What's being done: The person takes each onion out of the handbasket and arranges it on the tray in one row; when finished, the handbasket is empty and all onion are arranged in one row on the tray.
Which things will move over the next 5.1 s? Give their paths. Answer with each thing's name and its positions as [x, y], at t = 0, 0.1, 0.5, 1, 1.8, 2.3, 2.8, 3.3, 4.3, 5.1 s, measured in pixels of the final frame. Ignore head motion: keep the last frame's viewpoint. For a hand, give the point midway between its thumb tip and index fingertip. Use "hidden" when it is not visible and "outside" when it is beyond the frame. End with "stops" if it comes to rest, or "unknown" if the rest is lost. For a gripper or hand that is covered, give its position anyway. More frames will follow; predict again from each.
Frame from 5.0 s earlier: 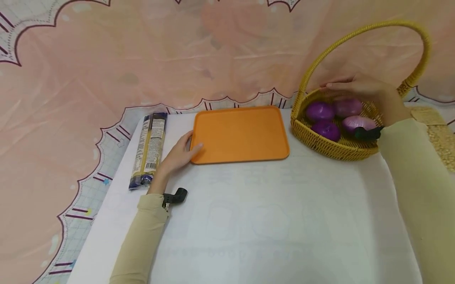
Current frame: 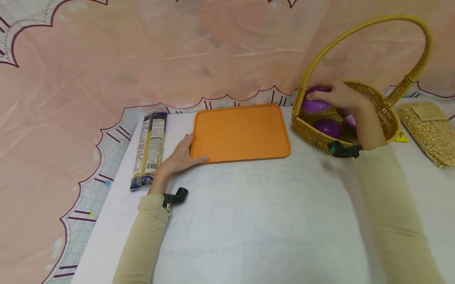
dark purple onion: [316, 101] [317, 103] [321, 109] [309, 121] [274, 123] [256, 115] [231, 110] [212, 108] [207, 115] [205, 114]
right hand: [299, 93] [300, 95] [305, 100] [293, 114] [259, 118] [242, 107] [221, 100] [204, 101] [198, 106] [195, 107]

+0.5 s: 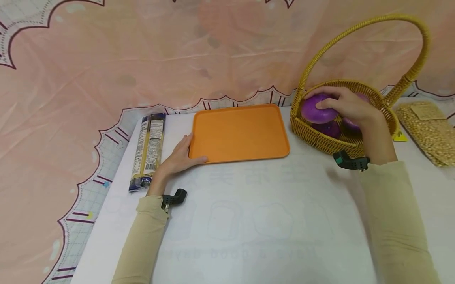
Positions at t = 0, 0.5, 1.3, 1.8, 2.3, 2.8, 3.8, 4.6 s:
dark purple onion: [319, 109] [308, 121] [273, 123] [254, 116] [230, 110] [210, 109] [205, 116] [203, 114]
right hand: [303, 101] [291, 115] [258, 118] [240, 108] [220, 101] [202, 102] [197, 107] [194, 107]

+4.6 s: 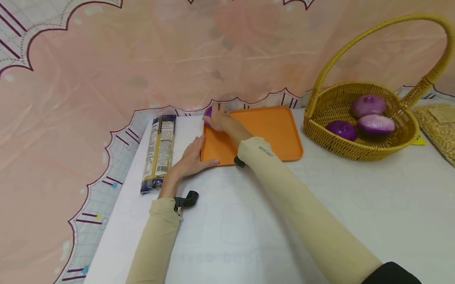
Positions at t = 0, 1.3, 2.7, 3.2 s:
right hand: [205, 109] [244, 130] [340, 98] [346, 84]

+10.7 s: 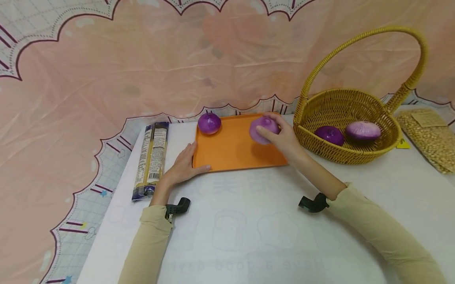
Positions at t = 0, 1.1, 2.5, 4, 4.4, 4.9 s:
light purple onion: [264, 130] [237, 119] [229, 119] stops
right hand: [255, 121] [228, 113] [220, 114] [220, 115] [219, 114] [220, 110]

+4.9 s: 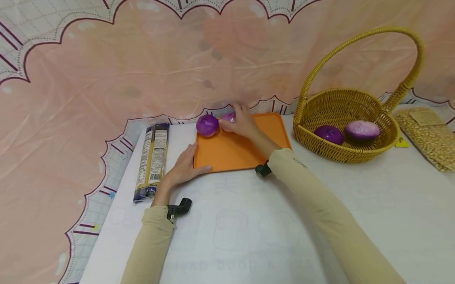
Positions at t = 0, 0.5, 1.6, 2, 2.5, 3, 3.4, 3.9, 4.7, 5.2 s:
dark purple onion: [328, 136] [328, 136] [328, 136] [328, 136] [328, 136] [328, 136] [323, 132] [317, 124] stops
right hand: [220, 111] [233, 89] [289, 116] [305, 117] [310, 115] [315, 123] [311, 127] [305, 120] [305, 117] [304, 114]

